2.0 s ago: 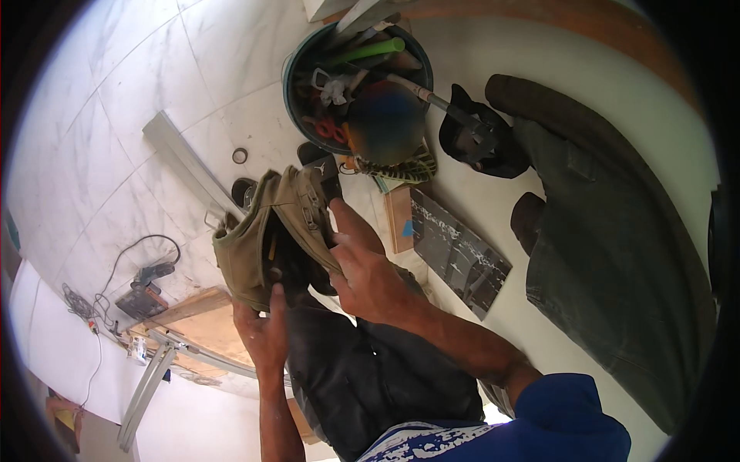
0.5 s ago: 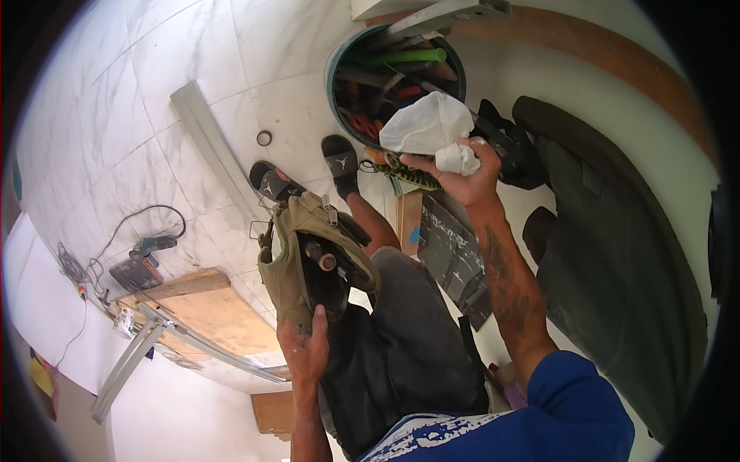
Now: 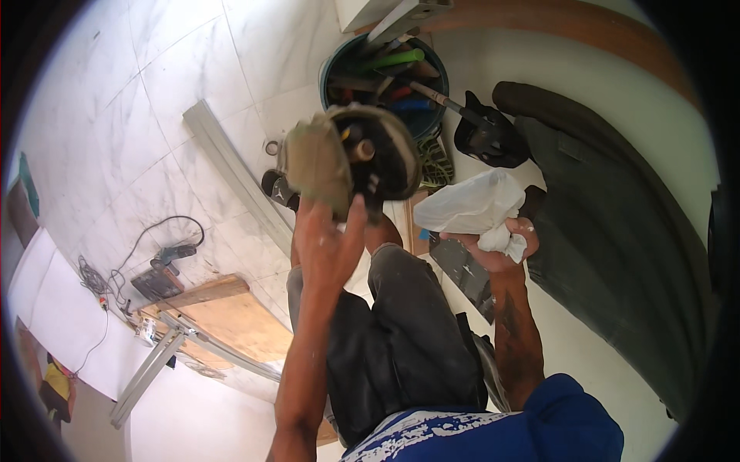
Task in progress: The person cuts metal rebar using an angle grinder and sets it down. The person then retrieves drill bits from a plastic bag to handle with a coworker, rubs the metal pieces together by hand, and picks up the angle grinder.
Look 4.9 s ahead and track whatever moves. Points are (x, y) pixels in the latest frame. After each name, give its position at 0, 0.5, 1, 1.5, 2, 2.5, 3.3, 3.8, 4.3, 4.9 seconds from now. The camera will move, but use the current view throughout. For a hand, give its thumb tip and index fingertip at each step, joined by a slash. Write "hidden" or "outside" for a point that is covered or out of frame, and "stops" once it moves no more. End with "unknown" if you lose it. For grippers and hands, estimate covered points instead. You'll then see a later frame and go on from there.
olive canvas tool pouch: (350, 159) (381, 91) (318, 167) hidden hidden hidden hidden hidden hidden hidden
white plastic bag: (474, 208) (459, 176) (321, 296) (121, 453) outside (87, 425) hidden hidden hidden hidden
left hand: (360, 197)/(346, 192) (389, 108)/(374, 109) (290, 300)/(296, 272) (123, 446)/(100, 417) outside (76, 421)/(73, 413) unknown
right hand: (511, 215)/(475, 181) (495, 196)/(481, 184) (395, 310)/(343, 281) outside/(122, 461) outside unknown

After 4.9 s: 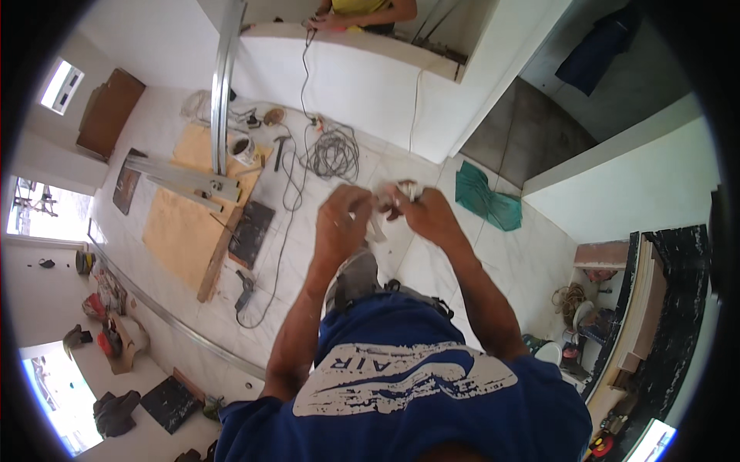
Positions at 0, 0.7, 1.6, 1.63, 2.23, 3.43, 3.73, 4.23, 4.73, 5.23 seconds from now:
white plastic bag: (387, 208) (371, 63) (370, 35) (373, 37) (376, 24) (367, 57) (364, 52) (383, 46) (369, 46) (369, 46)
left hand: (369, 197)/(368, 195) (342, 50)/(342, 53) (356, 45)/(351, 39) (358, 48)/(350, 39) (360, 34)/(341, 15) (353, 53)/(347, 44) (358, 45)/(352, 23) (357, 50)/(349, 28) (354, 52)/(343, 32) (351, 52)/(342, 32)
right hand: (391, 185)/(389, 193) (382, 57)/(387, 64) (385, 15)/(382, 11) (387, 17)/(383, 13) (414, 25)/(411, 23) (387, 59)/(390, 55) (372, 62)/(363, 58) (373, 52)/(370, 51) (370, 63)/(373, 66) (369, 59)/(374, 62)

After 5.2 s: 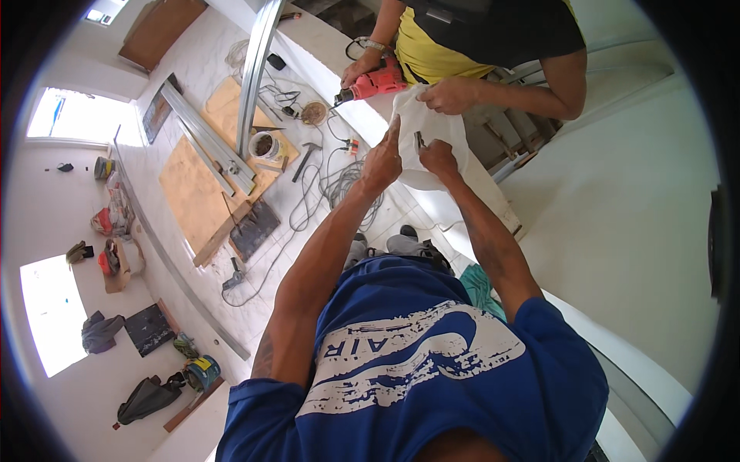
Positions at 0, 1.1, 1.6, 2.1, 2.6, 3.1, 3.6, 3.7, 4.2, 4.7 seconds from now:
white plastic bag: (430, 136) (427, 137) (424, 139) (416, 146) (420, 144) (420, 139) (424, 149) (433, 149) (438, 147) (446, 158)
rusty twist drill bit: (420, 141) (453, 142) (435, 154) (431, 162) (450, 159) (434, 147) (439, 153) stops
left hand: (394, 150)/(394, 110) (403, 151)/(399, 117) (409, 168)/(422, 159) (398, 162)/(397, 136) (399, 164)/(396, 137) (403, 169)/(401, 140) (406, 171)/(403, 142) (410, 172)/(407, 143) (416, 177)/(413, 148) (424, 185)/(418, 157)
right hand: (425, 145)/(430, 149) (474, 145)/(463, 151) (444, 146)/(441, 151) (450, 161)/(447, 161) (459, 166)/(454, 162) (450, 156)/(450, 145) (455, 170)/(472, 157) (455, 169)/(474, 160) (489, 163)/(491, 153) (493, 184)/(492, 178)

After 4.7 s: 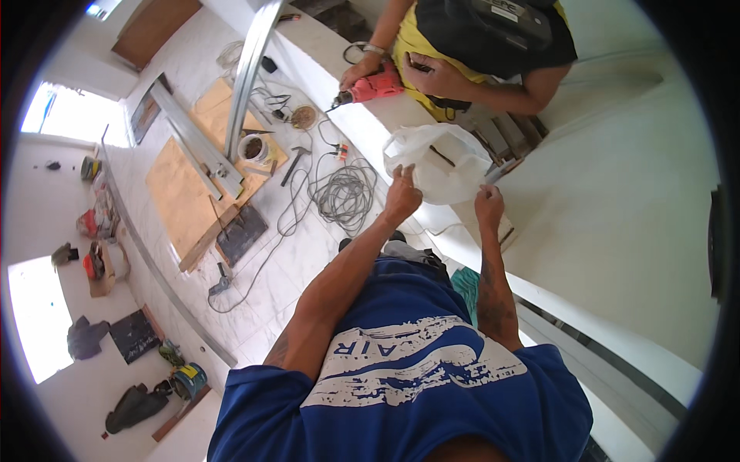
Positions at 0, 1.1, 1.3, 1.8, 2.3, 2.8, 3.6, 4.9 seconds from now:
white plastic bag: (437, 162) (436, 158) (434, 161) (432, 159) (431, 168) (419, 166) (427, 162) (334, 284)
rusty twist drill bit: (443, 156) (443, 156) (443, 156) (443, 156) hidden hidden (404, 215) (308, 289)
left hand: (416, 188)/(410, 160) (409, 176)/(403, 151) (415, 176)/(402, 157) (406, 178)/(389, 158) (398, 185)/(383, 168) (392, 183)/(383, 164) (396, 207)/(412, 182) (322, 284)/(326, 276)
right hand: (482, 186)/(481, 180) (485, 182)/(485, 178) (479, 179)/(481, 187) (471, 163)/(476, 163) (468, 165)/(468, 164) (467, 173)/(469, 174) (466, 175)/(467, 183) (323, 267)/(333, 271)

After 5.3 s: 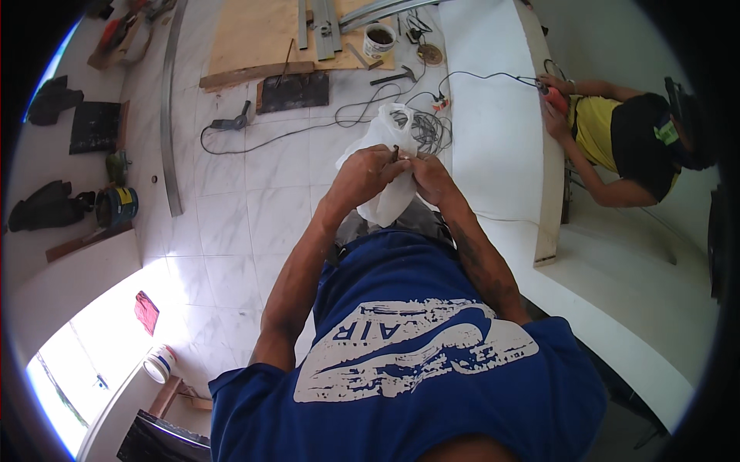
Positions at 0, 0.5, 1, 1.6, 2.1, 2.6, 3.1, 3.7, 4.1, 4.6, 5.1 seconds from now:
white plastic bag: (384, 179) (324, 146) (306, 139) (313, 112) stops
rusty twist drill bit: (394, 154) (287, 120) (267, 119) (309, 109) (301, 107) hidden hidden (305, 96) (307, 95) (307, 93) (312, 77)
short gray metal tube: hidden hidden hidden hidden hidden (321, 76) (320, 78) (318, 67) (314, 68) stops
left hand: (404, 161)/(397, 161) (287, 100)/(289, 115) (270, 104)/(269, 109) (297, 107)/(294, 109) (285, 107)/(285, 109) (297, 94)/(294, 95) (297, 102)/(295, 100) (299, 89)/(302, 85) (301, 87)/(306, 78) (303, 85)/(308, 76) (302, 80)/(303, 73)
right hand: (400, 146)/(391, 154) (326, 132)/(330, 141) (314, 143)/(321, 145) (318, 86)/(322, 87) (312, 78)/(319, 78) (319, 73)/(323, 74) (318, 74)/(321, 74) (318, 65)/(320, 65) (317, 65)/(316, 65) (317, 64)/(317, 64) (315, 63)/(312, 59)

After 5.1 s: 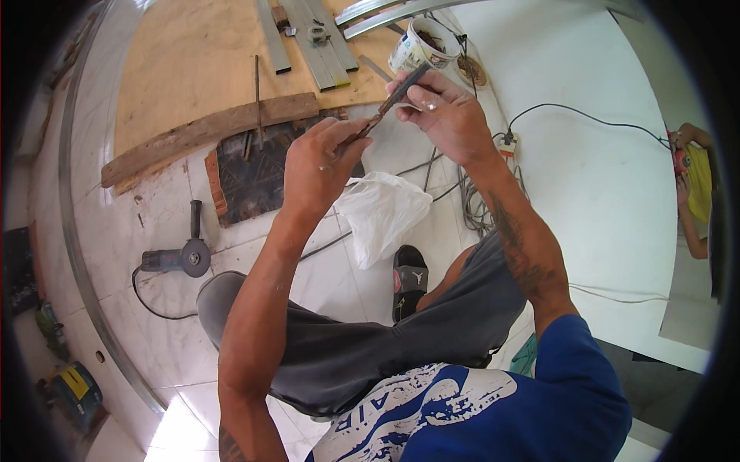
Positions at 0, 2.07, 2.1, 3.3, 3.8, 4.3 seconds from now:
rusty twist drill bit: (368, 127) (362, 124) (362, 125) (364, 138) stops
short gray metal tube: (406, 85) (397, 143) (397, 144) (392, 97) stops
left hand: (367, 141)/(367, 119) (351, 123)/(356, 107) (352, 124)/(357, 108) (360, 151)/(364, 130) (359, 154)/(363, 134) (356, 153)/(357, 133)
right hand: (417, 88)/(401, 76) (406, 142)/(392, 131) (406, 142)/(392, 130) (397, 97)/(391, 89) stops

